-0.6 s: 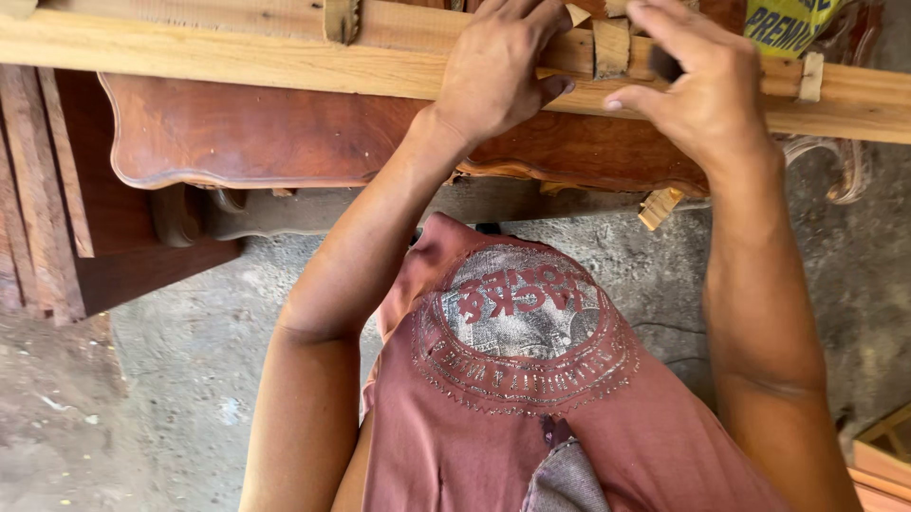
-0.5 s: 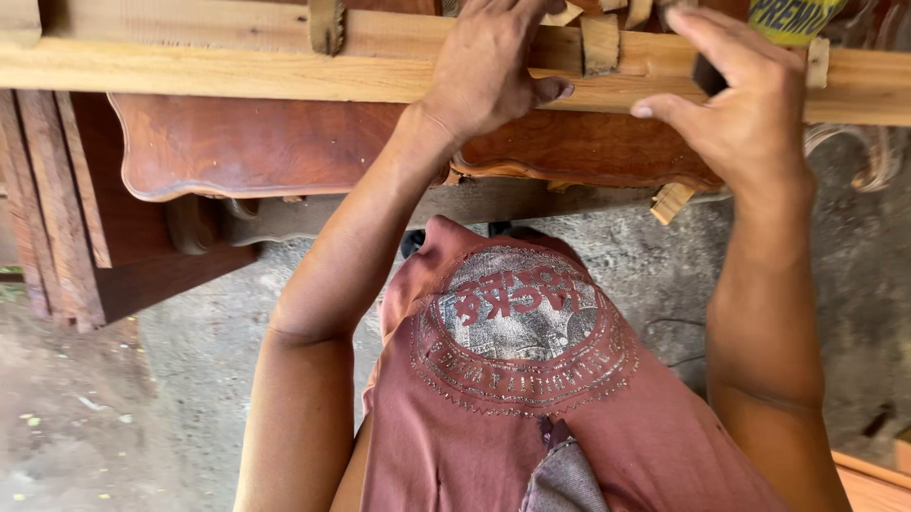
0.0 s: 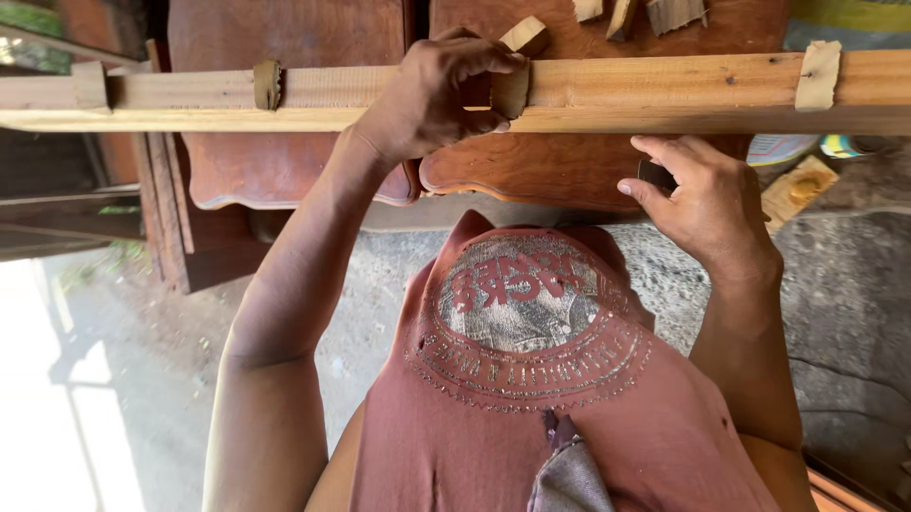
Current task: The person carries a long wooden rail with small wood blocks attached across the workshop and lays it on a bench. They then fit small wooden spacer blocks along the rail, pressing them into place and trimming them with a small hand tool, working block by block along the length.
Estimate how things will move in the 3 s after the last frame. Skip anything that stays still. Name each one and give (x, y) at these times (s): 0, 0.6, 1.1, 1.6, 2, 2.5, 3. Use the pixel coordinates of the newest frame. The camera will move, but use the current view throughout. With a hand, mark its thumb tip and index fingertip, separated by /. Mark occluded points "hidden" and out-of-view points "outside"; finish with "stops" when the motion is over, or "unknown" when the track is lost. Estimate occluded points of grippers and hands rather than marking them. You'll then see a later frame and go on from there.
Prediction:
small dark hand tool: (655, 175) (659, 175) (590, 195) (586, 199) (584, 202) (598, 191) (592, 97)
left hand: (495, 122)/(513, 65) (515, 76)/(479, 28) (513, 93)/(470, 83) (520, 107)/(467, 87) (506, 97)/(455, 60) (448, 106)/(428, 79) (478, 106)/(455, 61)
right hand: (621, 185)/(640, 141) (639, 188)/(660, 151) (598, 191)/(598, 160) (602, 197)/(608, 180) (593, 208)/(603, 184) (604, 206)/(593, 162) (555, 122)/(555, 70)

